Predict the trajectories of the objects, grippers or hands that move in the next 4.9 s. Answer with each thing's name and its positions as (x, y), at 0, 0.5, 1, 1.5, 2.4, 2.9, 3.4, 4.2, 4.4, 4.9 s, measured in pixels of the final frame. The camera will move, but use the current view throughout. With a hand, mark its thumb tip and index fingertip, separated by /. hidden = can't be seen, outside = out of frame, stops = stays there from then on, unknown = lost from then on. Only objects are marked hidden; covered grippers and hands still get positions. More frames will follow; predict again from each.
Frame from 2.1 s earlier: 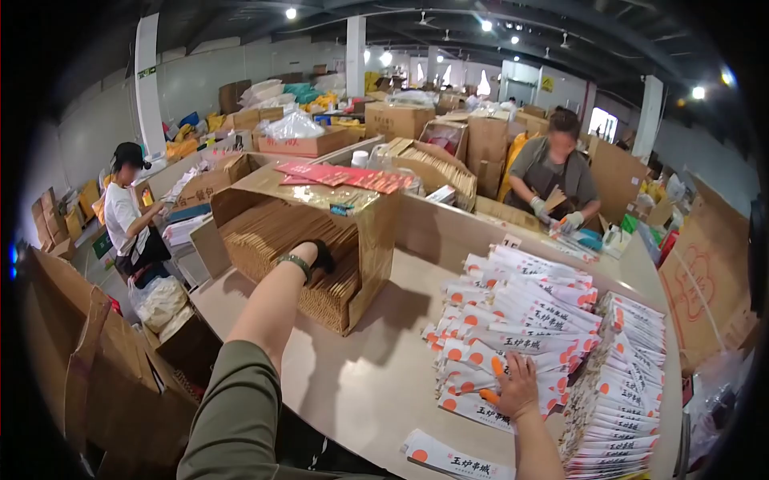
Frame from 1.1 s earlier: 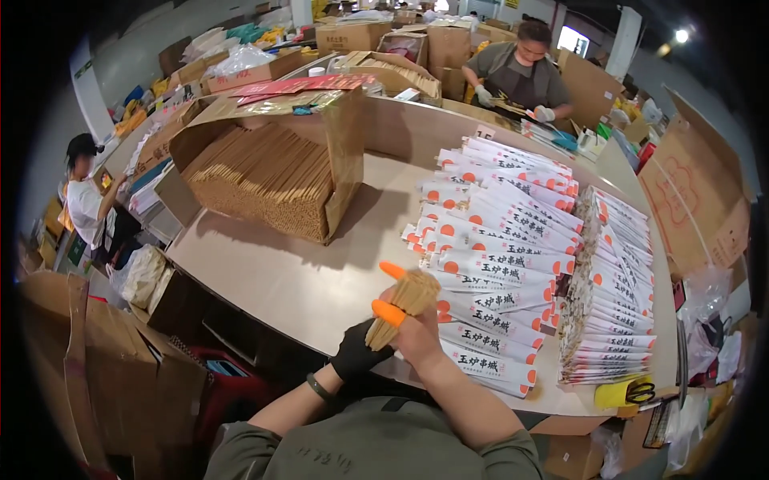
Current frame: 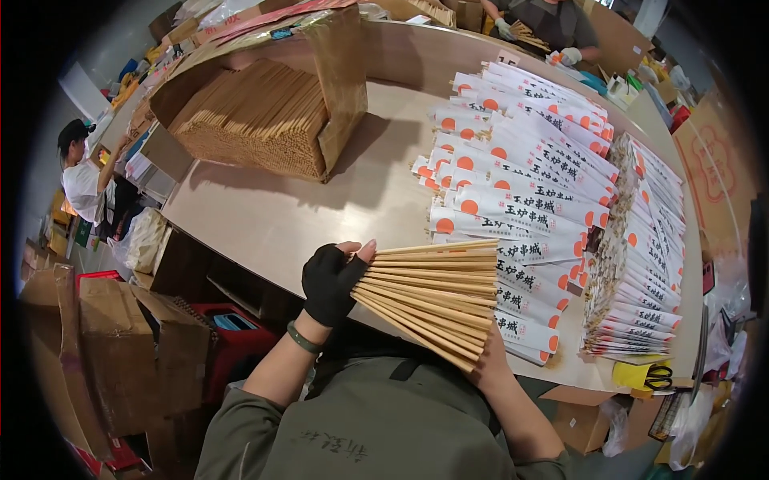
bundle of bamboo chopsticks: (430, 294) (376, 219) (367, 227) (379, 194) (364, 218) (382, 179) (364, 209) (392, 193) (383, 189) (375, 200)
white printed paper sleeve: (490, 324) (493, 327) (509, 306) (500, 305) hidden hidden hidden hidden hidden hidden
white printed paper sleeve: hidden hidden hidden hidden (509, 303) (504, 279) (499, 294) (499, 294) hidden hidden
white printed paper sleeve: hidden hidden hidden hidden hidden hidden (491, 325) (537, 281) (508, 294) (500, 287)
left hand: (361, 260)/(372, 241) (378, 279)/(374, 272) (350, 287)/(345, 274) (394, 274)/(392, 267) (347, 276)/(339, 262) (401, 255)/(397, 254) (361, 267)/(353, 264) (373, 255)/(366, 238) (388, 263)/(384, 251) (377, 254)/(372, 256)
right hand: (463, 324)/(452, 308) (460, 331)/(460, 320) (477, 302)/(485, 305) (445, 308)/(449, 293) (481, 301)/(490, 305) (451, 293)/(459, 281) (455, 318)/(466, 319) (512, 269)/(518, 259) (462, 291)/(464, 282) (446, 333)/(447, 319)

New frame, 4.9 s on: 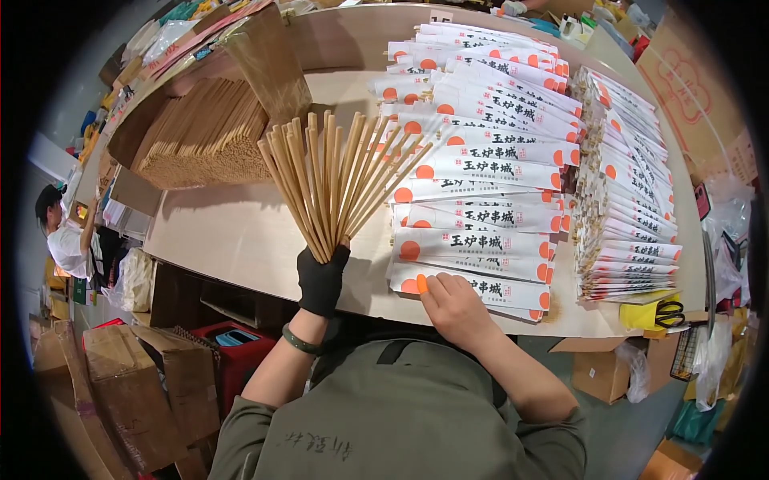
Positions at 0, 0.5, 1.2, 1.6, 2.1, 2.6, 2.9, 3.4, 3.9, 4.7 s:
bundle of bamboo chopsticks: (330, 186) (315, 206) (343, 150) (400, 201) (347, 215) (329, 230) (363, 247) (333, 190) (325, 225) (336, 192)
white printed paper sleeve: (471, 288) (492, 266) (477, 221) (473, 249) (473, 249) (473, 249) hidden hidden hidden hidden
white printed paper sleeve: hidden hidden hidden (487, 295) (489, 299) (488, 280) (490, 291) (473, 254) stops
white printed paper sleeve: hidden hidden hidden hidden hidden hidden hidden (482, 299) (492, 280) (491, 207)
left hand: (343, 239)/(341, 242) (316, 272)/(319, 268) (384, 232)/(389, 222) (396, 275)/(394, 272) (357, 280)/(354, 278) (323, 289)/(318, 281) (334, 283)/(330, 273) (346, 251)/(344, 252) (327, 281)/(319, 271) (351, 252)/(348, 254)
right hand: (431, 304)/(428, 290) (451, 267)/(461, 264) (431, 251)/(429, 223) (438, 311)/(431, 271) (443, 317)/(439, 306) (456, 284)/(470, 284) (442, 295)/(448, 287) (445, 317)/(444, 304) (461, 285)/(469, 281) (447, 316)/(439, 299)

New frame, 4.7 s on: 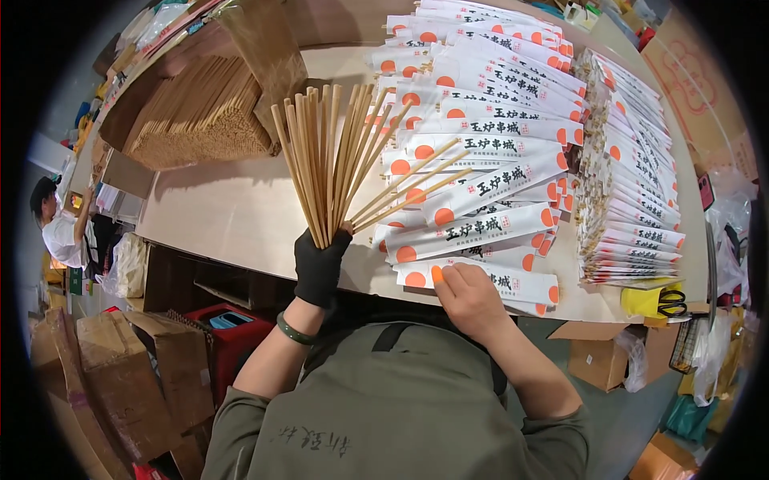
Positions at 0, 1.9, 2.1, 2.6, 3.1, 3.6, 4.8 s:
bundle of bamboo chopsticks: (330, 166) (307, 214) (341, 218) (331, 179) (317, 167) (312, 187) (312, 158)
white printed paper sleeve: (478, 281) (493, 253) (498, 258) (488, 189) (483, 207) (483, 207) hidden
white printed paper sleeve: hidden hidden hidden (473, 274) (473, 274) (480, 289) (490, 196)
left hand: (346, 228)/(343, 230) (309, 256)/(305, 252) (311, 262)/(306, 249) (333, 224)/(332, 223) (325, 222)/(323, 224) (327, 250)/(328, 251) (332, 222)/(336, 222)
right hand: (445, 296)/(437, 277) (460, 263)/(469, 261) (459, 268)/(462, 256) (472, 224)/(472, 191) (461, 219)/(466, 194) (434, 294)/(437, 287) (434, 278)/(433, 249)

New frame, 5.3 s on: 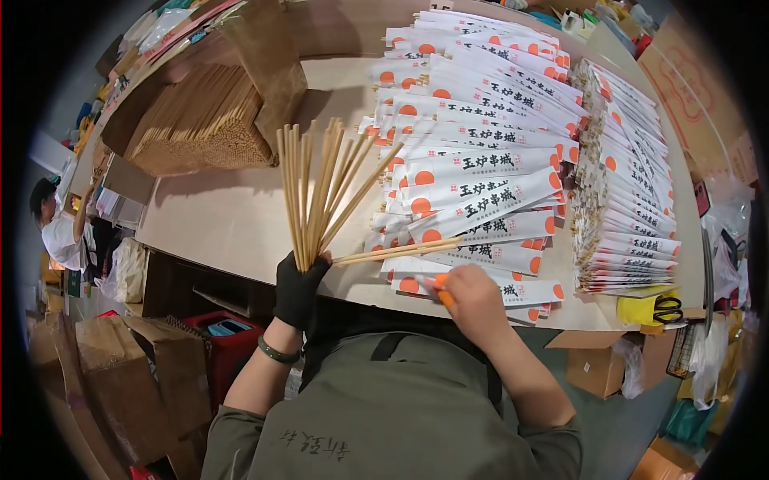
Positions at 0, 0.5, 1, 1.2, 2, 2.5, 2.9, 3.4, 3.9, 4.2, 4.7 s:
bundle of bamboo chopsticks: (315, 194) (303, 201) (314, 167) (313, 176) (332, 209) (332, 167) (331, 188) (334, 210) (328, 152) (325, 178) (326, 209)
white printed paper sleeve: (487, 288) (493, 270) (481, 199) stops
white printed paper sleeve: hidden hidden (473, 287) (477, 290) (492, 259) stops
white printed paper sleeve: hidden hidden hidden hidden hidden (466, 287) (479, 289) (492, 267) (489, 217) (494, 238) (494, 238)
white printed paper sleeve: hidden hidden hidden hidden hidden hidden hidden hidden hidden (477, 291) (495, 255)
left hand: (324, 258)/(322, 258) (304, 263)/(301, 260) (334, 231)/(338, 229) (331, 238)/(335, 237) (314, 263)/(314, 261) (333, 225)/(334, 227) (326, 247)/(324, 247) (308, 266)/(308, 263) (344, 218)/(349, 219) (339, 236)/(341, 241) (318, 263)/(317, 260)
right hand: (442, 293)/(447, 283) (454, 281)/(460, 272) (438, 294)/(436, 278) (439, 304)/(439, 293) (453, 269)/(460, 256) (431, 299)/(428, 279) (444, 288)/(450, 282) (459, 272)/(466, 266) (439, 267)/(437, 252) (433, 305)/(433, 294) (461, 258)/(469, 258)

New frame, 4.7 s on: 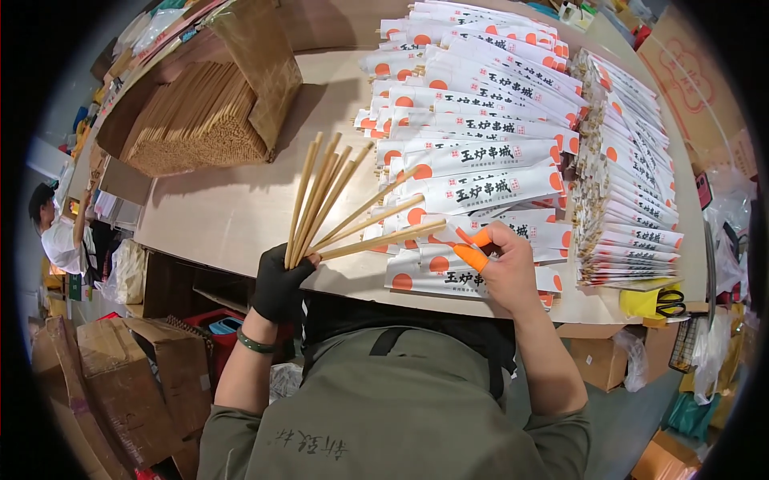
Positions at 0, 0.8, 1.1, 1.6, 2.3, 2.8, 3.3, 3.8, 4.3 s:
bundle of bamboo chopsticks: (322, 204) (334, 169) (327, 183) (327, 210) (335, 182) (311, 167) (312, 184) (320, 199) (323, 214)
white printed paper sleeve: (495, 248) (493, 167) (493, 167) (493, 167) (487, 121) hidden hidden hidden hidden
white printed paper sleeve: hidden (467, 280) (474, 275) (487, 258) (485, 193) (469, 216) stops
white printed paper sleeve: hidden hidden hidden hidden hidden hidden (471, 292) (476, 291) (487, 264)
left hand: (314, 259)/(314, 256) (334, 229)/(339, 229) (331, 245)/(333, 241) (305, 264)/(303, 267) (322, 222)/(320, 217) (310, 220)/(314, 221) (315, 237)/(318, 236) (320, 254)/(321, 256) (313, 271)/(311, 272)
right hand: (460, 252)/(469, 252) (429, 293)/(426, 274) (437, 288)/(437, 278) (457, 267)/(465, 263) (470, 209)/(470, 164) (441, 264)/(443, 231) (436, 297)/(432, 286) (437, 296)/(440, 291) (450, 270)/(460, 269)

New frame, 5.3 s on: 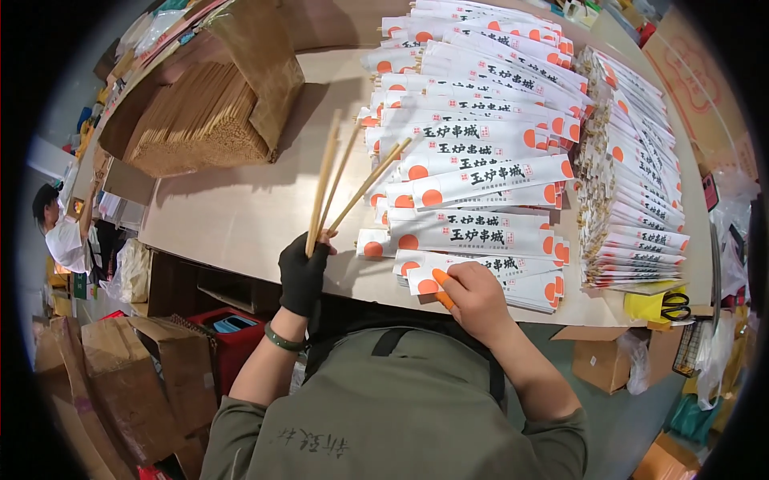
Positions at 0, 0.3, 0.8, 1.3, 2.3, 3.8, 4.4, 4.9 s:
bundle of bamboo chopsticks: (330, 186) (328, 203) (358, 229) (354, 185) (349, 235) (368, 206) (357, 240) (369, 203)
white printed paper sleeve: (483, 286) (478, 264) (477, 264) (480, 216) (480, 216) hidden hidden hidden
white printed paper sleeve: hidden hidden hidden (478, 277) (495, 258) (480, 222) stops
white printed paper sleeve: hidden hidden hidden hidden hidden (490, 288) (492, 268) (479, 276)
left hand: (327, 239)/(331, 239) (320, 258)/(325, 259) (326, 261)/(327, 262) (339, 233)/(345, 240) (315, 267)/(311, 267) (327, 250)/(333, 260) (314, 272)/(307, 280) (332, 256)/(333, 263)
right hand: (442, 289)/(442, 280) (446, 266)/(454, 260) (435, 273)/(441, 259) (441, 292)/(438, 279) (460, 266)/(468, 265) (438, 298)/(442, 291) (455, 272)/(462, 271) (415, 275)/(413, 260)

